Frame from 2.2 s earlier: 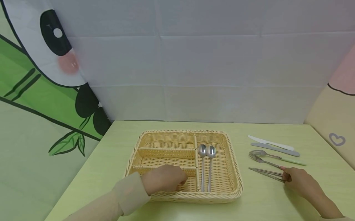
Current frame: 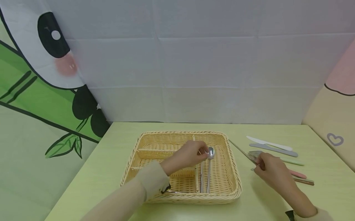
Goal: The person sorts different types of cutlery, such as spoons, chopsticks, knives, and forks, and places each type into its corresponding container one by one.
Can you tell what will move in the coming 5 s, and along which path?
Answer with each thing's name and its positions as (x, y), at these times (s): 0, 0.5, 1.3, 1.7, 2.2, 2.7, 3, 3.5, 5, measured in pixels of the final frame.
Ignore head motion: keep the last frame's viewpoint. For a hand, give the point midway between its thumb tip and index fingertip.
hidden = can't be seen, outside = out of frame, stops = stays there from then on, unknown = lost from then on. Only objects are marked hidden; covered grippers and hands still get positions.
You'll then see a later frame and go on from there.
brown-handled metal chopstick: (253, 161) (243, 160) (232, 158) (231, 158) (230, 158) (229, 157) (227, 155) (222, 151) (192, 149)
left hand: (204, 155) (212, 154) (216, 150) (215, 149) (215, 147) (215, 146) (214, 143) (208, 137) (194, 147)
right hand: (252, 166) (243, 165) (232, 164) (230, 164) (228, 163) (226, 163) (225, 162) (233, 162) (261, 167)

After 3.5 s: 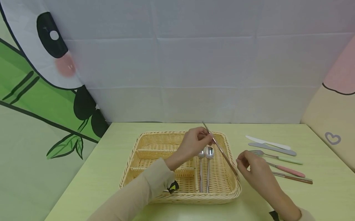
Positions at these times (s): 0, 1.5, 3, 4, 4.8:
brown-handled metal chopstick: (221, 150) (191, 149) (181, 179) (178, 182) hidden
left hand: (207, 137) (193, 147) (175, 182) (169, 181) (169, 183)
right hand: (232, 161) (259, 167) (274, 172) (276, 176) (277, 178)

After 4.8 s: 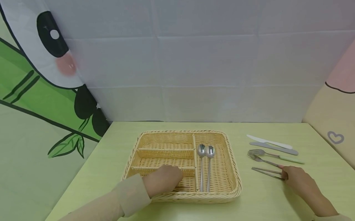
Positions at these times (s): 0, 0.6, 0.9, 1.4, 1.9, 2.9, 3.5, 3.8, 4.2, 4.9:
brown-handled metal chopstick: (280, 173) (281, 173) (281, 174) (278, 173) (274, 169) (259, 164) (250, 163) (243, 162) (237, 162) (233, 161)
left hand: (169, 182) (169, 182) (169, 181) (171, 177) (181, 171) (200, 160) (209, 156) (214, 155) (217, 152) (217, 148)
right hand: (278, 177) (276, 177) (277, 179) (277, 176) (270, 173) (256, 167) (246, 165) (241, 165) (236, 166) (231, 165)

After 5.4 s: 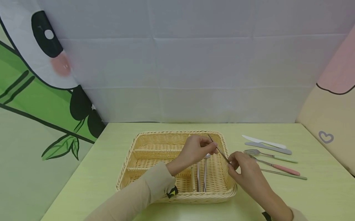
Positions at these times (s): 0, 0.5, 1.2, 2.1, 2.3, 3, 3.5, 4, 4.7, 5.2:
brown-handled metal chopstick: (227, 160) (223, 158) (213, 152) (187, 156) (183, 160) (186, 167) (179, 177) (178, 183) (175, 187) hidden
left hand: (212, 147) (208, 143) (200, 135) (192, 140) (192, 146) (182, 169) (174, 180) (171, 185) (168, 190) (165, 190)
right hand: (224, 164) (231, 163) (242, 162) (255, 165) (257, 165) (262, 168) (267, 170) (271, 172) (274, 174) unknown

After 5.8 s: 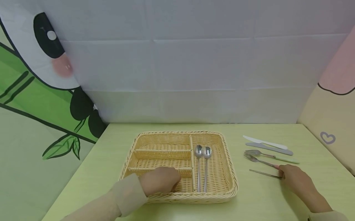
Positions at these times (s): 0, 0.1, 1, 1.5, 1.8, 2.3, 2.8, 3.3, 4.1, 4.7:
green-handled metal chopstick: (278, 177) (278, 177) (275, 169) (269, 166) (264, 163) (250, 162) (235, 162) (228, 162) (224, 161) (219, 155)
left hand: (164, 185) (164, 184) (178, 174) (186, 164) (192, 159) (202, 156) (207, 156) (211, 154) (212, 149) (205, 141)
right hand: (276, 176) (276, 176) (272, 173) (267, 170) (261, 167) (249, 164) (235, 166) (228, 167) (223, 166) (223, 165)

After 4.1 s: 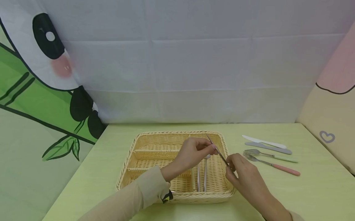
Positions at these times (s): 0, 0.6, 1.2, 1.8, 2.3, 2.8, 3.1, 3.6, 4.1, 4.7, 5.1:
green-handled metal chopstick: (224, 160) (219, 155) (204, 152) (189, 158) (177, 168) (188, 173) (184, 180) (179, 187) (176, 191) stops
left hand: (211, 148) (204, 141) (194, 135) (191, 141) (190, 157) (184, 175) (179, 183) (175, 189) (173, 193) stops
right hand: (223, 165) (223, 164) (236, 163) (250, 161) (258, 163) (266, 164) (269, 164) (272, 164) (272, 166) (272, 169) (272, 170)

